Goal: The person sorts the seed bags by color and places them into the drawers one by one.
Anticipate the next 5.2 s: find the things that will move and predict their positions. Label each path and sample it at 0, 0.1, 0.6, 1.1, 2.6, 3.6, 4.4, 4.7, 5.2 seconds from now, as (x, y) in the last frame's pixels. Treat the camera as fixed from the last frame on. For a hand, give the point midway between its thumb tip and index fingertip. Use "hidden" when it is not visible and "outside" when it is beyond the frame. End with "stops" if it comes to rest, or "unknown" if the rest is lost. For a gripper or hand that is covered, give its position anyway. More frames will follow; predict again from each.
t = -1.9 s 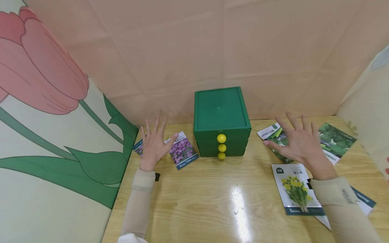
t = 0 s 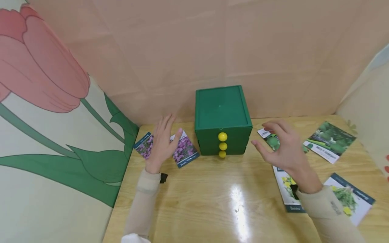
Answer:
left hand: (186, 121) (187, 122) (193, 122) (200, 121) (206, 123) stops
right hand: (265, 135) (263, 136) (250, 138) (240, 139) (227, 139) (228, 141) (228, 145) stops

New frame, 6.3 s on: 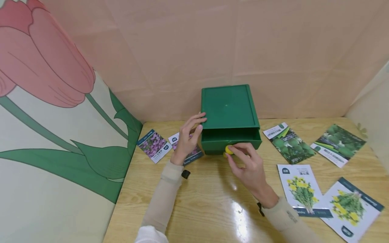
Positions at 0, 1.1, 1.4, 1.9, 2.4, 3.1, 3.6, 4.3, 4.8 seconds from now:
green plastic drawer with yellow knob: (231, 140) (231, 141) (231, 142) (231, 143) (231, 144) (231, 145) (231, 146) (231, 148) (231, 149)
right hand: (234, 152) (234, 157) (234, 158) (234, 160) (234, 163) (234, 167) (235, 170) (236, 176) (236, 180)

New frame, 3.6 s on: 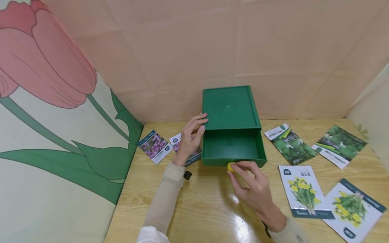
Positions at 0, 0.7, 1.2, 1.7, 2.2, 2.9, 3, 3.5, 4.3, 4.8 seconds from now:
left hand: (213, 124) (213, 123) (214, 123) (213, 123) (213, 123) (220, 127) (223, 129) (239, 142) (278, 175) (299, 197)
right hand: (236, 171) (238, 177) (238, 181) (239, 183) (240, 183) (262, 187) (266, 187) (290, 181) (313, 169) (316, 166)

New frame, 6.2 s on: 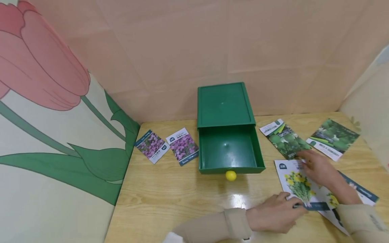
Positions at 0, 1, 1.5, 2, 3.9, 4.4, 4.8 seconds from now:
white seed bag with yellow dandelions: (300, 184) (302, 186) (302, 184) (303, 183) (326, 168) (322, 161) (313, 159)
left hand: (311, 219) (301, 213) (295, 191) (295, 193) (295, 174) (285, 168) (276, 164)
right hand: (305, 159) (307, 161) (313, 160) (317, 159) unknown

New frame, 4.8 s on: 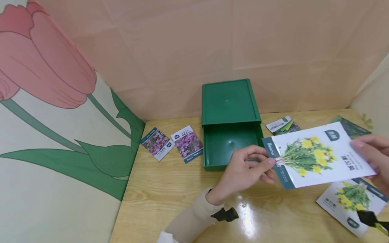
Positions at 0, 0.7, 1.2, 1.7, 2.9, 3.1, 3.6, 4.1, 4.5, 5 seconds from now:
white seed bag with yellow dandelions: (316, 155) (279, 148) (264, 142) (251, 140) (236, 140) (235, 141) (234, 140) (234, 148) stops
left hand: (280, 162) (249, 150) (235, 143) (225, 140) (214, 140) (214, 141) (214, 141) (214, 141) (216, 142) (236, 153)
right hand: (357, 142) (319, 142) (304, 140) (288, 138) (270, 140) (269, 141) (269, 141) (270, 140) (275, 139) (298, 138)

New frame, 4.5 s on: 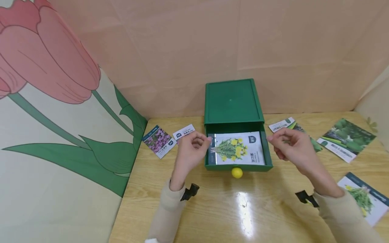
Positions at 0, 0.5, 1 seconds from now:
left hand: (218, 142) (238, 153) (264, 169)
right hand: (277, 141) (300, 140) (330, 141)

